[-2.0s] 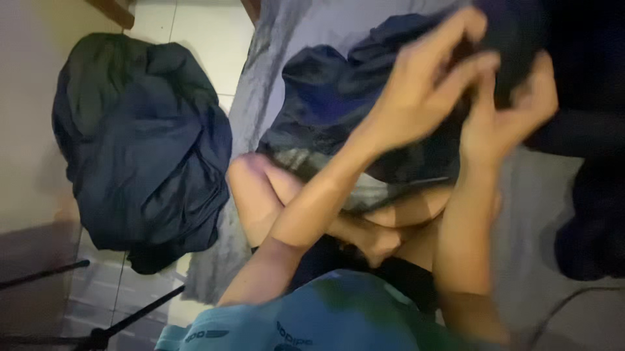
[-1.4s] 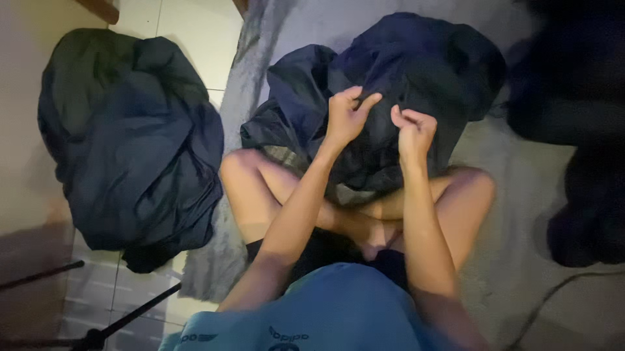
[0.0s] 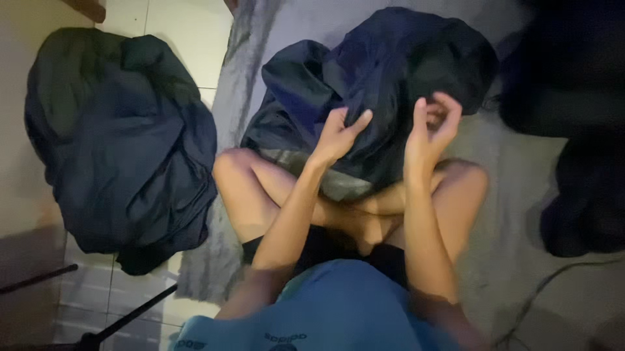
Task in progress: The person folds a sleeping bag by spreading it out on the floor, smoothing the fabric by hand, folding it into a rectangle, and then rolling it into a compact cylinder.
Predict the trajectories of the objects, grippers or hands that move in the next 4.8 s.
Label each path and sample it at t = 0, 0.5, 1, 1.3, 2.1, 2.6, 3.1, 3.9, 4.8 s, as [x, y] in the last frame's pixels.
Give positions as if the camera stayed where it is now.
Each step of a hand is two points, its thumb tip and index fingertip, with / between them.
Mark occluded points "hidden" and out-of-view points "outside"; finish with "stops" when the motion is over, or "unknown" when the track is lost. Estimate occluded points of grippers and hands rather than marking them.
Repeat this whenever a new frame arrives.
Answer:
dark navy sleeping bag: [376, 96] [392, 88] [385, 84] [394, 86] [391, 88] [391, 86] [391, 87] [387, 80] [386, 88]
left hand: [370, 107]/[364, 123] [379, 10]/outside [375, 91]/[364, 95] [410, 58]/[412, 68] [373, 84]/[366, 101] [374, 106]/[364, 116] [366, 121]/[351, 114] [363, 120]/[353, 115] [368, 129]/[362, 131]
right hand: [420, 98]/[432, 93] [468, 38]/[474, 40] [394, 111]/[414, 107] [429, 90]/[432, 98] [400, 89]/[402, 96] [388, 97]/[392, 103] [388, 111]/[395, 115] [398, 103]/[400, 107] [404, 92]/[409, 94]

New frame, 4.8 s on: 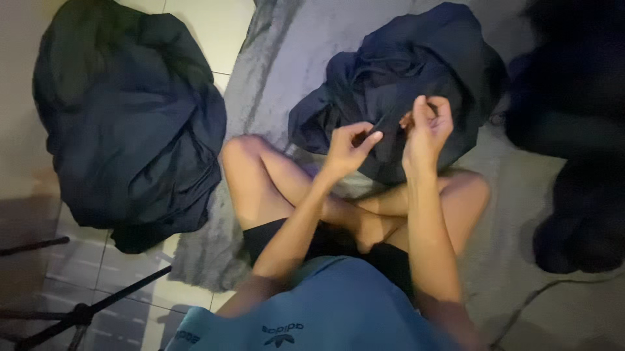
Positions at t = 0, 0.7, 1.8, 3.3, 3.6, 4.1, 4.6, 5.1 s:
left hand: [381, 131]/[374, 132] [365, 97]/[370, 110] [364, 121]/[360, 125] [376, 133]/[372, 141] [372, 109]/[373, 119] [398, 57]/[386, 76] [360, 9]/[360, 31] [368, 89]/[356, 102]
right hand: [419, 99]/[423, 101] [393, 123]/[390, 120] [407, 103]/[398, 111] [407, 118]/[402, 124] [432, 101]/[433, 100] [398, 120]/[405, 121] [448, 45]/[448, 46] [399, 90]/[401, 115]

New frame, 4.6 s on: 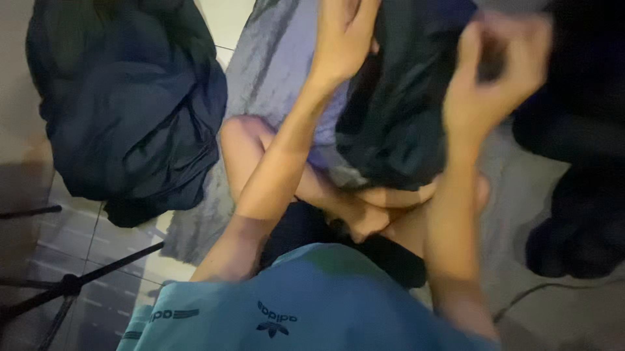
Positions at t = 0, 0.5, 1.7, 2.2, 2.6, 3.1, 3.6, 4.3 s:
left hand: outside/[376, 15] [380, 78]/[365, 92] [381, 126]/[379, 130] [358, 104]/[366, 109] [383, 124]/[377, 124] [363, 66]/[357, 60] [337, 177]/[343, 168] [354, 136]/[361, 124]
right hand: [470, 36]/[469, 37] [410, 82]/[411, 108] [404, 111]/[398, 118] [388, 120]/[392, 119] [402, 120]/[396, 127] [352, 152]/[352, 154] [390, 120]/[460, 94] [377, 128]/[396, 120]

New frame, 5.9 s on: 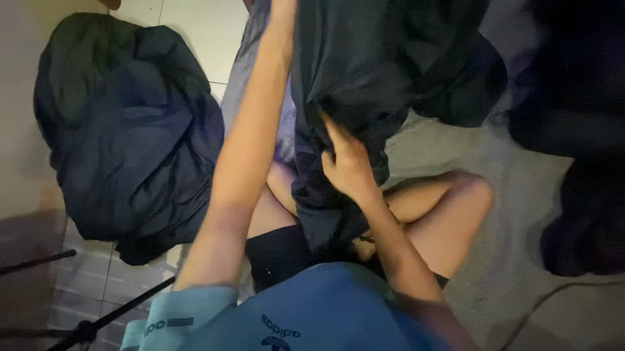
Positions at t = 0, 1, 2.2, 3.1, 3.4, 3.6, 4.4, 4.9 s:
dark navy sleeping bag: [371, 93] [361, 109] [374, 125] [410, 153] [399, 120] [375, 118] [353, 124] [353, 126]
right hand: [326, 153]/[320, 112] [338, 177]/[337, 164] [384, 146]/[430, 113] [461, 105]/[536, 81] unknown

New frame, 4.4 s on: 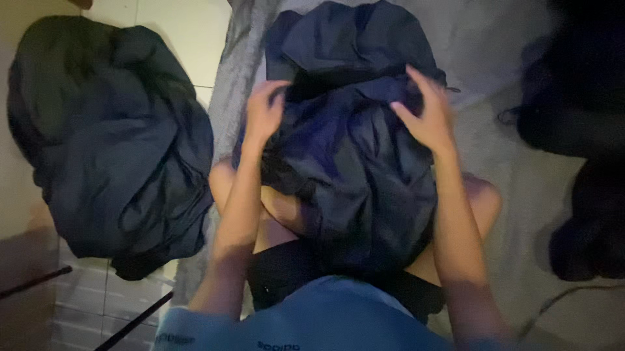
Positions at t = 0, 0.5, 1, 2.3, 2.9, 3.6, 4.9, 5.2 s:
dark navy sleeping bag: [352, 132] [352, 130] [361, 130] [365, 120] [364, 123] [363, 132] [361, 129] [362, 135]
left hand: [280, 99]/[287, 84] [286, 74]/[281, 61] [254, 77]/[255, 46] [282, 10]/outside [319, 15]/[310, 17] [301, 36]/[308, 26] [294, 34]/[299, 19] [302, 44]/[301, 42]
right hand: [398, 109]/[397, 87] [429, 105]/[428, 101] [470, 83]/[469, 63] [465, 9]/[461, 6] [427, 22]/[438, 37] [437, 52]/[435, 45] [419, 54]/[425, 39] [426, 54]/[424, 53]

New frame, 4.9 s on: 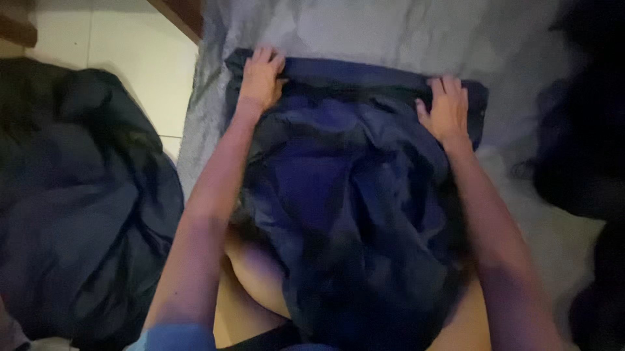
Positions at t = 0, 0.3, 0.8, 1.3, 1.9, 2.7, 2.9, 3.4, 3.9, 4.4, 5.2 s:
dark navy sleeping bag: [356, 185] [358, 193] [359, 193] [361, 193] [359, 189] [357, 193] [357, 196] [362, 201] [361, 202] [356, 199] [364, 146]
left hand: [279, 81]/[283, 65] [287, 92]/[286, 90] [279, 106]/[282, 97] [263, 112]/[262, 105] [271, 116]/[269, 109] [269, 68]/[269, 57] [314, 99]/[310, 80] [307, 87]/[300, 83] [307, 89]/[300, 85] [265, 77]/[257, 70] unknown
right hand: [421, 104]/[427, 88] [429, 104]/[427, 104] [382, 119]/[385, 87] [372, 116]/[368, 88] [368, 116]/[367, 87] [372, 109]/[368, 89] [376, 99]/[378, 97] [402, 121]/[419, 110] [453, 98]/[472, 113] [451, 99]/[466, 97] [493, 34]/[517, 20]

